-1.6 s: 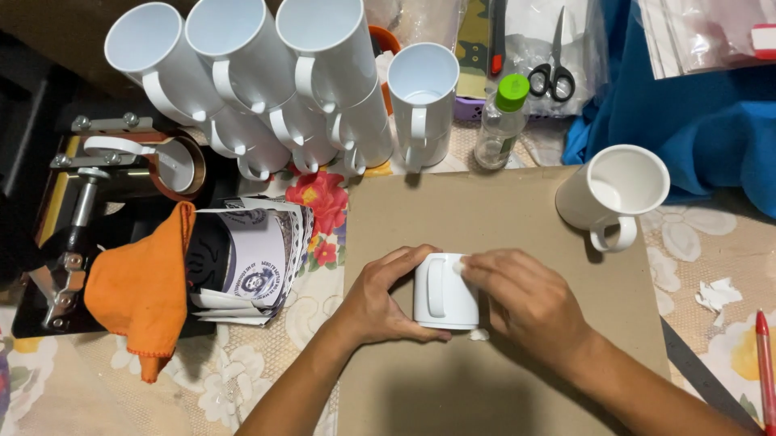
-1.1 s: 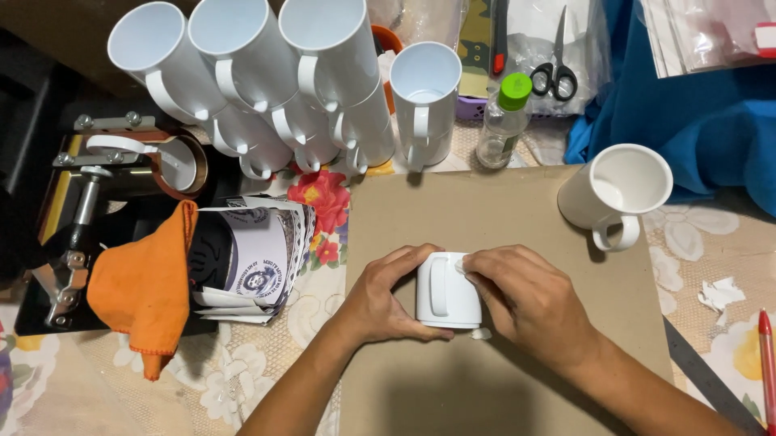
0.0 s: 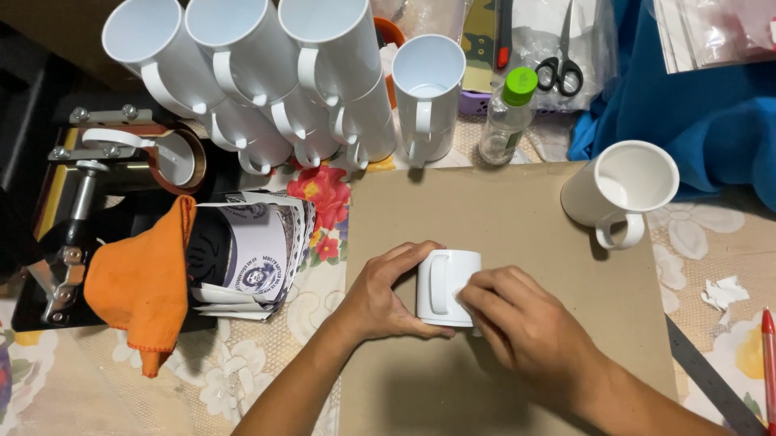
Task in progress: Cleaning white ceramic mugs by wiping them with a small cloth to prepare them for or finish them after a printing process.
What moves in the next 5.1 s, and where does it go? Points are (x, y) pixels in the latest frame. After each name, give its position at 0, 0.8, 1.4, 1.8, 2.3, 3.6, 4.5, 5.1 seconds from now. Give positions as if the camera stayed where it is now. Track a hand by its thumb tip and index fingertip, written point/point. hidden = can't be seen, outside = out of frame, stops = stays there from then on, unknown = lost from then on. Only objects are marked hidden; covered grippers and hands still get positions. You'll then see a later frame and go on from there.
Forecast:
small white wiping cloth: (461, 298) (454, 303) (456, 345) (483, 296) (472, 377) (463, 269) (498, 259) (472, 281)
left hand: (454, 340)/(444, 254) (451, 340)/(444, 253) (452, 339)/(444, 253) (451, 340)/(444, 253) (449, 341)/(444, 251) (452, 340)/(443, 250) (458, 337)/(434, 248) (468, 356)/(445, 248)
right hand: (472, 309)/(465, 293) (463, 328)/(456, 309) (468, 364)/(459, 349) (500, 318)/(494, 307) (503, 374)/(477, 377) (475, 292)/(473, 278) (509, 287)/(499, 276) (467, 340)/(471, 291)

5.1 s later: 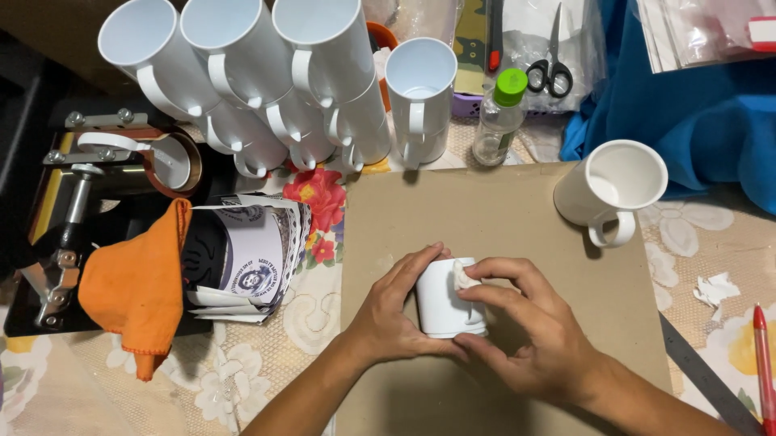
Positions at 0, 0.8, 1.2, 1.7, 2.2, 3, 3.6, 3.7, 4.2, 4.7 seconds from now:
small white wiping cloth: (466, 280) (436, 289) (430, 286) (453, 282) hidden hidden hidden hidden hidden hidden
left hand: (463, 355)/(438, 248) (437, 301)/(423, 297) (435, 295)/(420, 295) (459, 299)/(451, 288) (442, 312)/(467, 304) (455, 313)/(466, 297) (454, 312)/(464, 301) (457, 303)/(464, 295) (446, 280)/(458, 268) (462, 316)/(466, 307)
right hand: (461, 339)/(464, 290) (459, 348)/(466, 280) (451, 359)/(454, 248) (450, 350)/(457, 249) (445, 342)/(458, 252) (443, 341)/(455, 253) (443, 335)/(455, 252) (441, 335)/(455, 251) (441, 346)/(452, 253) (443, 336)/(452, 253)

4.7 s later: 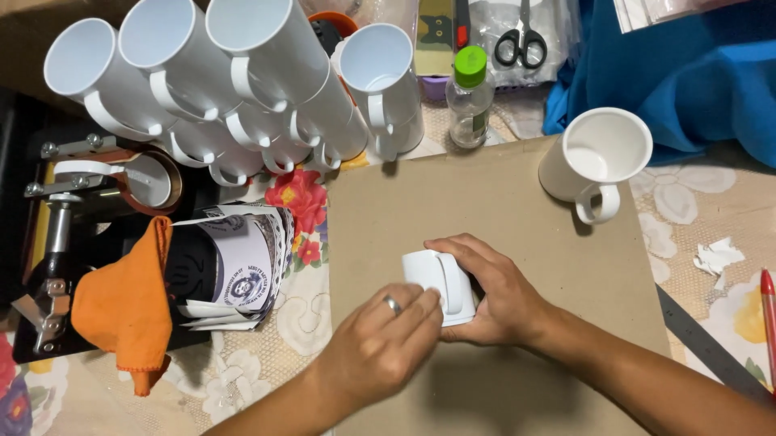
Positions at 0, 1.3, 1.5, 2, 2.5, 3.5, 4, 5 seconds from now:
small white wiping cloth: hidden hidden hidden hidden hidden (465, 410) (427, 304) (395, 279)
left hand: (431, 317)/(438, 305) (412, 306)/(425, 290) (407, 316)/(432, 304) (395, 347)/(421, 340) (419, 310)/(422, 296) (454, 425)/(452, 414) (423, 319)/(424, 305) (432, 322)/(422, 326)
right hand: (426, 333)/(429, 247) (426, 346)/(429, 247) (426, 341)/(428, 248) (425, 339)/(427, 249) (424, 349)/(427, 251) (425, 353)/(424, 252) (424, 344)/(427, 252) (427, 344)/(427, 253)

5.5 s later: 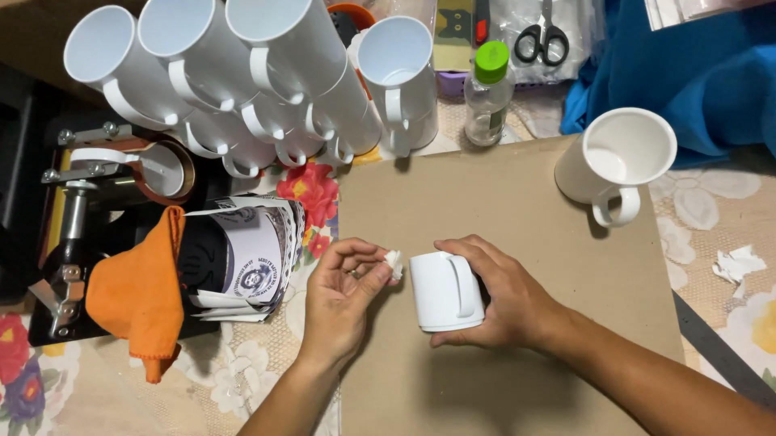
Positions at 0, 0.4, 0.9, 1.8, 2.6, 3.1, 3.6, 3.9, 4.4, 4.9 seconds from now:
small white wiping cloth: (394, 264) hidden hidden hidden (429, 286) hidden hidden hidden hidden (405, 322)
left hand: (388, 272)/(376, 255) (437, 303)/(440, 288) (422, 311)/(438, 299) (424, 347)/(438, 343) (426, 293)/(436, 279) (425, 315)/(453, 303) (422, 299)/(440, 293) (427, 308)/(447, 290) (445, 337)/(453, 314) (396, 330)/(403, 317)
right hand: (436, 350)/(438, 246) (433, 339)/(440, 246) (432, 343)/(439, 247) (434, 323)/(442, 243) (432, 338)/(440, 243) (433, 328)/(442, 241) (431, 327)/(440, 242) (432, 322)/(441, 241) (436, 320)/(442, 242) (433, 340)/(443, 242)

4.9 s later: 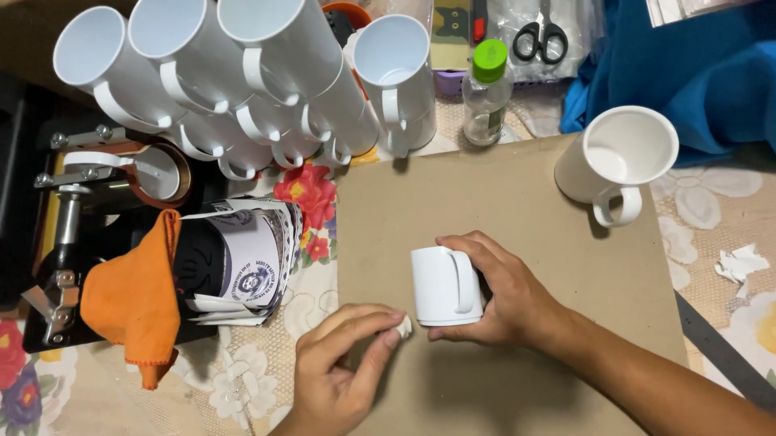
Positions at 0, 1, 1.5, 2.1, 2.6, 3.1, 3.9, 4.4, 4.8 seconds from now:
white ceramic mug: (446, 286) (448, 291) (453, 287) (452, 296) (450, 292) (447, 288) (454, 276) stops
small white wiping cloth: (404, 326) (397, 263) hidden hidden hidden (418, 402) (377, 274) (460, 267) (459, 295)
left hand: (394, 334)/(401, 320) (411, 294)/(416, 269) (435, 309)/(450, 283) (424, 307)/(442, 292) (414, 304)/(434, 298) (416, 392)/(428, 392) (367, 284)/(367, 271) (427, 288)/(454, 268) (431, 318)/(445, 309)
right hand: (433, 342)/(441, 243) (444, 352)/(440, 249) (440, 346)/(442, 246) (439, 345)/(441, 249) (437, 351)/(436, 250) (441, 349)/(438, 241) (434, 332)/(461, 233) (438, 328)/(456, 230) (447, 307)/(455, 236)

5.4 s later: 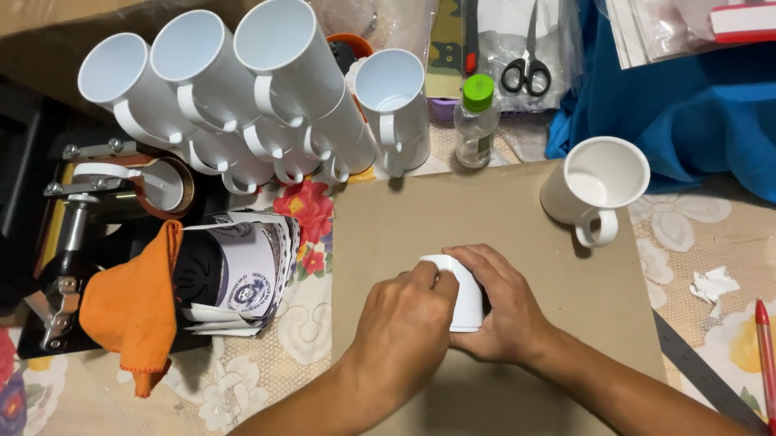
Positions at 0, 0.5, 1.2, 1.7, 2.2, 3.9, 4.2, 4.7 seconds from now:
small white wiping cloth: (445, 350) (442, 394) (368, 290) (369, 280) hidden (419, 376) (415, 337) hidden
left hand: (428, 308)/(438, 297) (426, 389)/(433, 394) (351, 303)/(342, 277) (388, 301)/(361, 270) (415, 305)/(415, 285) (417, 383)/(414, 375) (405, 337)/(400, 315) (421, 303)/(436, 306)
right hand: (430, 323)/(447, 252) (428, 337)/(449, 243) (430, 339)/(448, 241) (426, 344)/(445, 245) (426, 344)/(444, 246) (427, 345)/(442, 247) (425, 338)/(441, 247) (427, 327)/(442, 248)

